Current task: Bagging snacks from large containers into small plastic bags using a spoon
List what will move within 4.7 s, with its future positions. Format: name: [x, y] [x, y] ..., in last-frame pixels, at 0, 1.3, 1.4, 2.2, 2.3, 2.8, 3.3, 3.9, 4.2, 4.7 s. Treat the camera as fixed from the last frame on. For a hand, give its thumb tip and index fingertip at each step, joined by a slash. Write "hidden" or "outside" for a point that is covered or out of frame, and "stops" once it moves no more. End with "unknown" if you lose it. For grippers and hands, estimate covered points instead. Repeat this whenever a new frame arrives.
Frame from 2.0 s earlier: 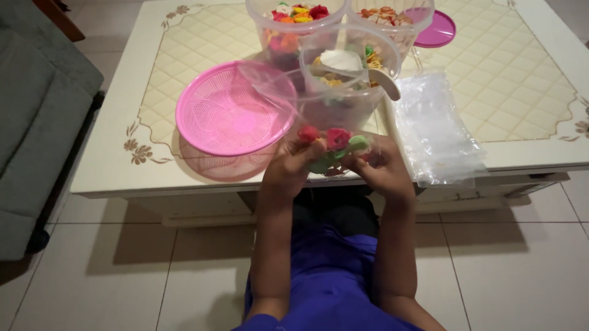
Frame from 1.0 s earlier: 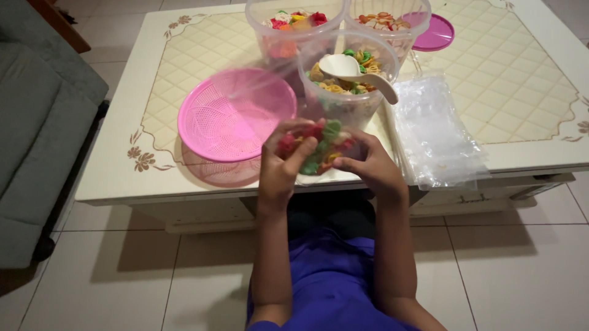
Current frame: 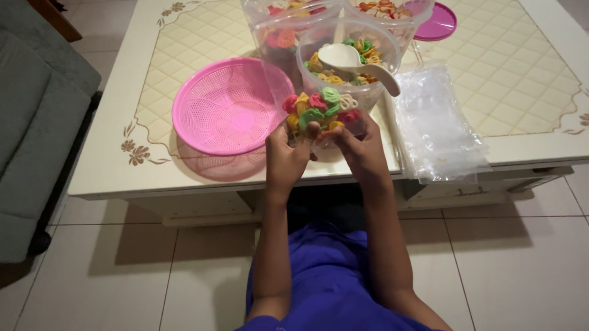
small clear plastic bag of colorful snacks: [318, 92] [359, 87] [353, 97] [308, 127] [318, 119] [310, 119] [314, 115] [326, 110] [321, 112] [320, 112]
white plastic ladle spoon: [360, 66] [360, 66] [360, 66] [359, 63] [358, 59] [358, 50] [364, 42] [372, 35] [370, 55] [375, 28]
left hand: [321, 121]/[315, 128] [331, 178]/[324, 189] [335, 153]/[328, 148] [333, 138]/[291, 100] [344, 130]/[300, 92] [345, 137]/[289, 85] [340, 127]/[296, 88] [350, 125]/[304, 86] [345, 123]/[295, 87] [343, 122]/[291, 84]
right hand: [330, 125]/[335, 116] [372, 122]/[375, 109] [368, 128]/[369, 112] [370, 87]/[389, 93] [384, 86]/[385, 87] [389, 47]/[404, 56] [398, 32]/[407, 48] [411, 28]/[412, 40] [413, 59]/[417, 66] [407, 36]/[401, 40]

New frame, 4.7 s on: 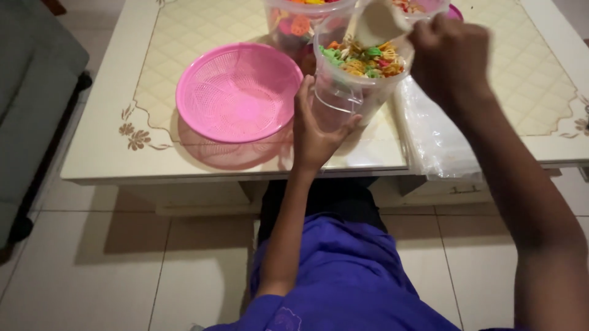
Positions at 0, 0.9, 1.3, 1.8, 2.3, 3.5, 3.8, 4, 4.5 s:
small clear plastic bag of colorful snacks: [335, 109] [334, 108] [332, 106] [329, 102] stops
white plastic ladle spoon: [394, 26] [386, 33] [389, 53] [380, 36] [382, 39] [368, 50] [364, 52] [367, 49] [380, 58]
left hand: [357, 120]/[307, 78] [355, 118]/[309, 80] [356, 116]/[305, 78] [348, 113]/[307, 81] stops
right hand: [426, 36]/[420, 40] [431, 29]/[448, 48] [441, 59]/[447, 72] [394, 34]/[398, 36] [416, 31]/[426, 46] [393, 49]/[403, 64] [400, 47]/[404, 60] [407, 43]/[409, 55] [425, 58]/[439, 69]

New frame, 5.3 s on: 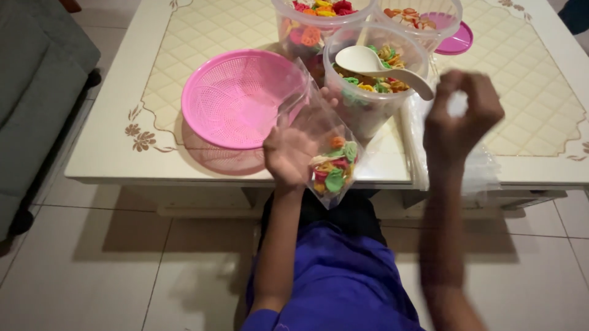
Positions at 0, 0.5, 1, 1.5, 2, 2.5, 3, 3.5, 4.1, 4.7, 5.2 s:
small clear plastic bag of colorful snacks: [322, 143] [316, 126] [375, 106] [357, 123] [343, 125] [342, 129] [370, 106] [380, 101] [373, 101] [376, 121] [364, 130]
left hand: [275, 129]/[296, 96] [255, 124]/[286, 102] [364, 162]/[361, 143] [367, 161]/[358, 130] [362, 158]/[335, 119] [329, 138]/[328, 125] [352, 150]/[351, 153] [359, 153]/[354, 120] [340, 168]/[343, 160] [367, 172]/[369, 140] [364, 145]/[352, 130]
right hand: [455, 78]/[442, 84] [342, 179]/[351, 178] [367, 153]/[376, 159] [356, 170]/[367, 163] [356, 167]/[365, 169] [341, 189]/[352, 174] [347, 164]/[356, 137] [360, 160]/[362, 160] [388, 144]/[369, 160] [383, 144]/[378, 147] [370, 167]/[374, 173]

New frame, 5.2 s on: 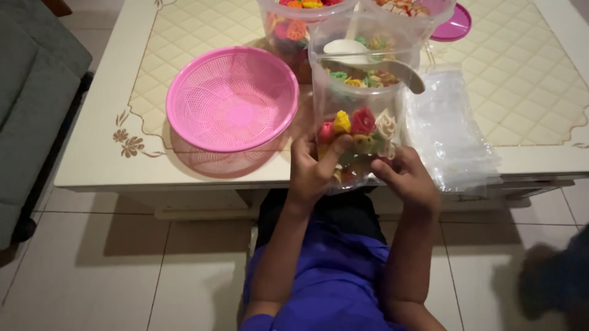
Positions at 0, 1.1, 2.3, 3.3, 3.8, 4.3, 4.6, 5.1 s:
small clear plastic bag of colorful snacks: [355, 121] [357, 132] [338, 115] [341, 119] [313, 156] [298, 137] [316, 128] [315, 127]
white plastic ladle spoon: [374, 62] [374, 62] [374, 62] [374, 62] [374, 62] [374, 62] [389, 52] [373, 65]
left hand: [355, 137]/[343, 122] [365, 154]/[365, 134] [345, 144]/[333, 109] [340, 129]/[341, 118] [274, 147]/[286, 92] [323, 154]/[273, 97] [349, 154]/[298, 90] [350, 148]/[299, 88]
right hand: [364, 159]/[369, 166] [348, 161]/[354, 147] [344, 157]/[343, 135] [350, 128]/[353, 141] [329, 166]/[336, 171] [418, 99]/[424, 96] [416, 74]/[412, 55] [384, 76]/[385, 78]

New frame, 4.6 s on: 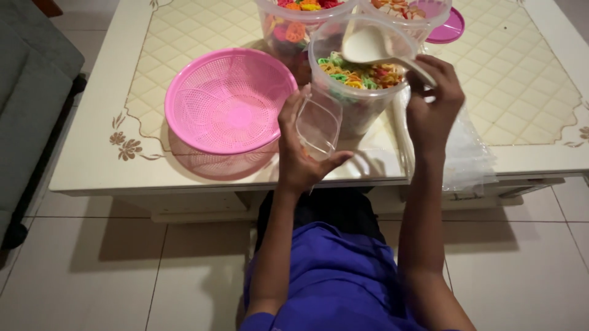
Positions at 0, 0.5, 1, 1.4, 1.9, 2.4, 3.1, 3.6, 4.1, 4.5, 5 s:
small clear plastic bag of colorful snacks: [317, 131] [315, 129] [315, 128] [314, 128] [317, 126] [307, 120] [321, 122] [327, 119] stops
white plastic ladle spoon: [387, 55] [371, 68] [375, 63] [380, 67] [392, 73] [391, 52] [381, 58] [387, 57] [400, 55] [406, 74] [390, 76]
left hand: [350, 156]/[298, 93] [349, 150]/[299, 91] [347, 146]/[301, 92] [346, 144]/[298, 92] [344, 139]/[298, 92] [334, 138]/[280, 96] [341, 150]/[300, 103] [340, 141]/[303, 103] [340, 140]/[305, 103] [340, 138]/[312, 105] [338, 138]/[306, 102]
right hand: [413, 76]/[409, 59] [382, 78]/[383, 80] [405, 65]/[402, 66] [412, 77]/[410, 74] [441, 99]/[442, 84] [430, 82]/[421, 66] [418, 61]/[408, 59] [422, 74]/[417, 61] [443, 79]/[436, 65] [463, 113]/[449, 111] [411, 87]/[415, 72]

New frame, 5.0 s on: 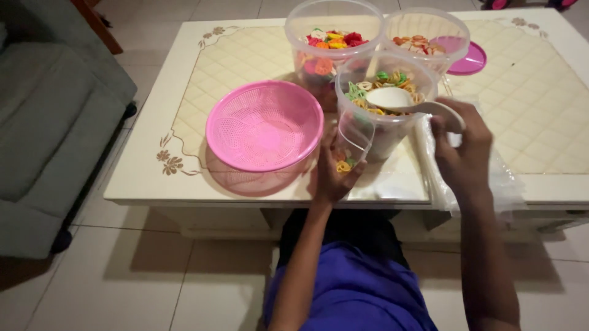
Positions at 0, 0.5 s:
small clear plastic bag of colorful snacks: [353, 143] [367, 149]
white plastic ladle spoon: [412, 106] [388, 102]
left hand: [363, 162]/[333, 128] [381, 175]/[348, 131]
right hand: [433, 116]/[436, 102] [383, 149]/[385, 132]

